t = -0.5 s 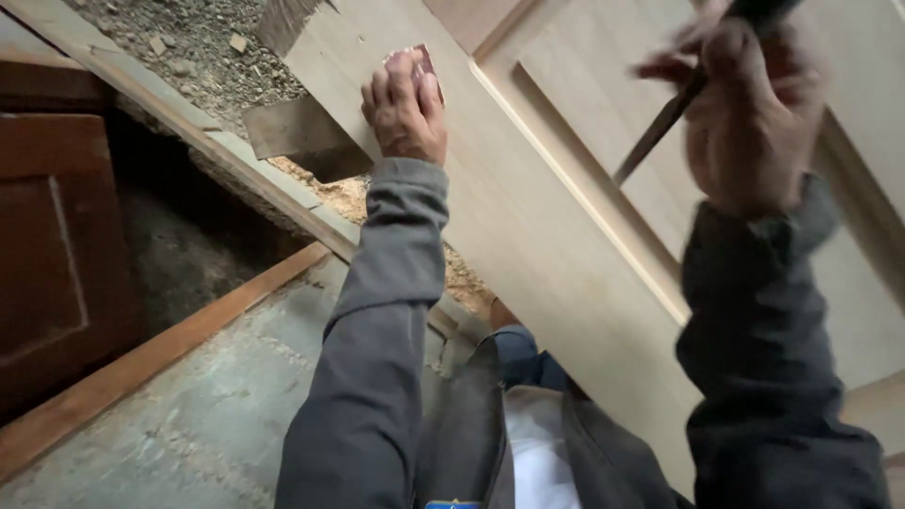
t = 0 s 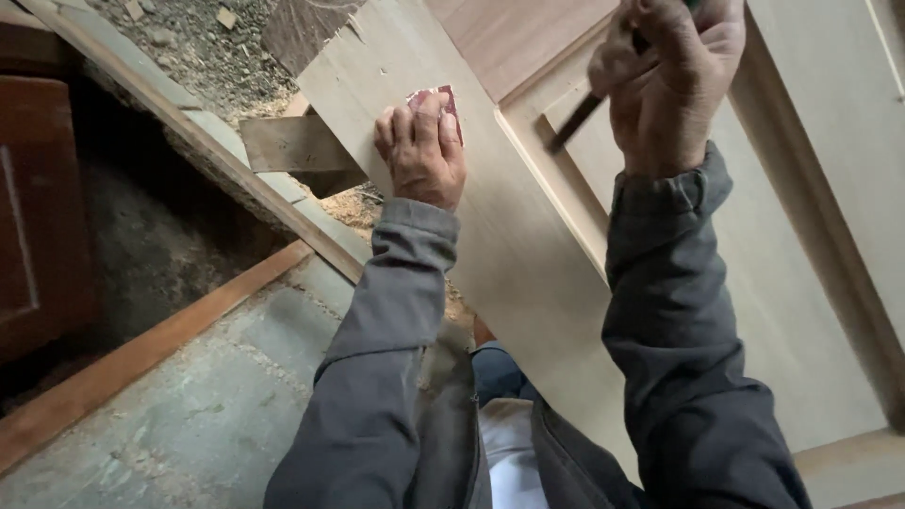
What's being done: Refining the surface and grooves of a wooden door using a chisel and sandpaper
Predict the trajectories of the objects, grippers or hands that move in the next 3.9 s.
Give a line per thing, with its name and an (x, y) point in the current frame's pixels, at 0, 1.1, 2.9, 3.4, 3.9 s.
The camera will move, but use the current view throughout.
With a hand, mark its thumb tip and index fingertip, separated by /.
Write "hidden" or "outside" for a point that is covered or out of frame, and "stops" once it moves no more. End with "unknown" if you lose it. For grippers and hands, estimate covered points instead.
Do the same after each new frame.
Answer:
chisel with dark blue handle: (617, 76) (585, 53) hidden (546, 71) (570, 77)

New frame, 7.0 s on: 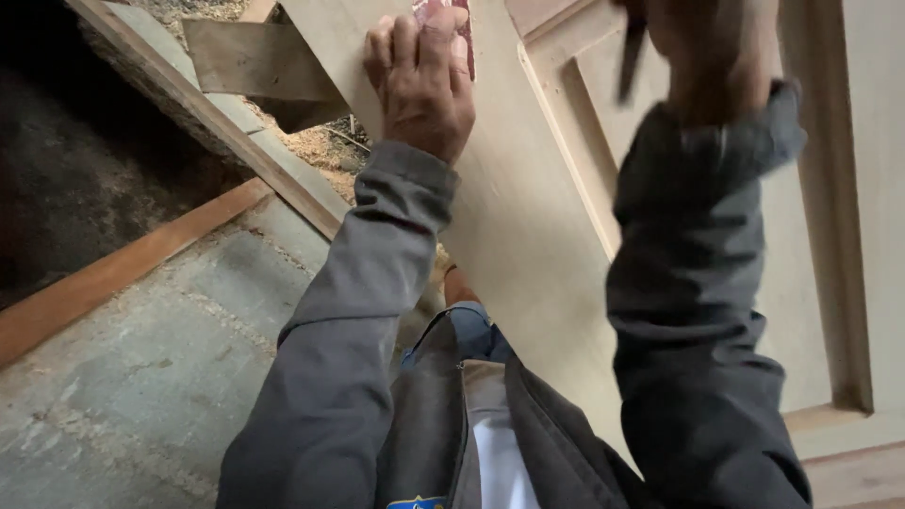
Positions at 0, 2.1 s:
reddish piece of sandpaper: (448, 23) (720, 443)
left hand: (453, 41)/(459, 20) (697, 424)/(745, 434)

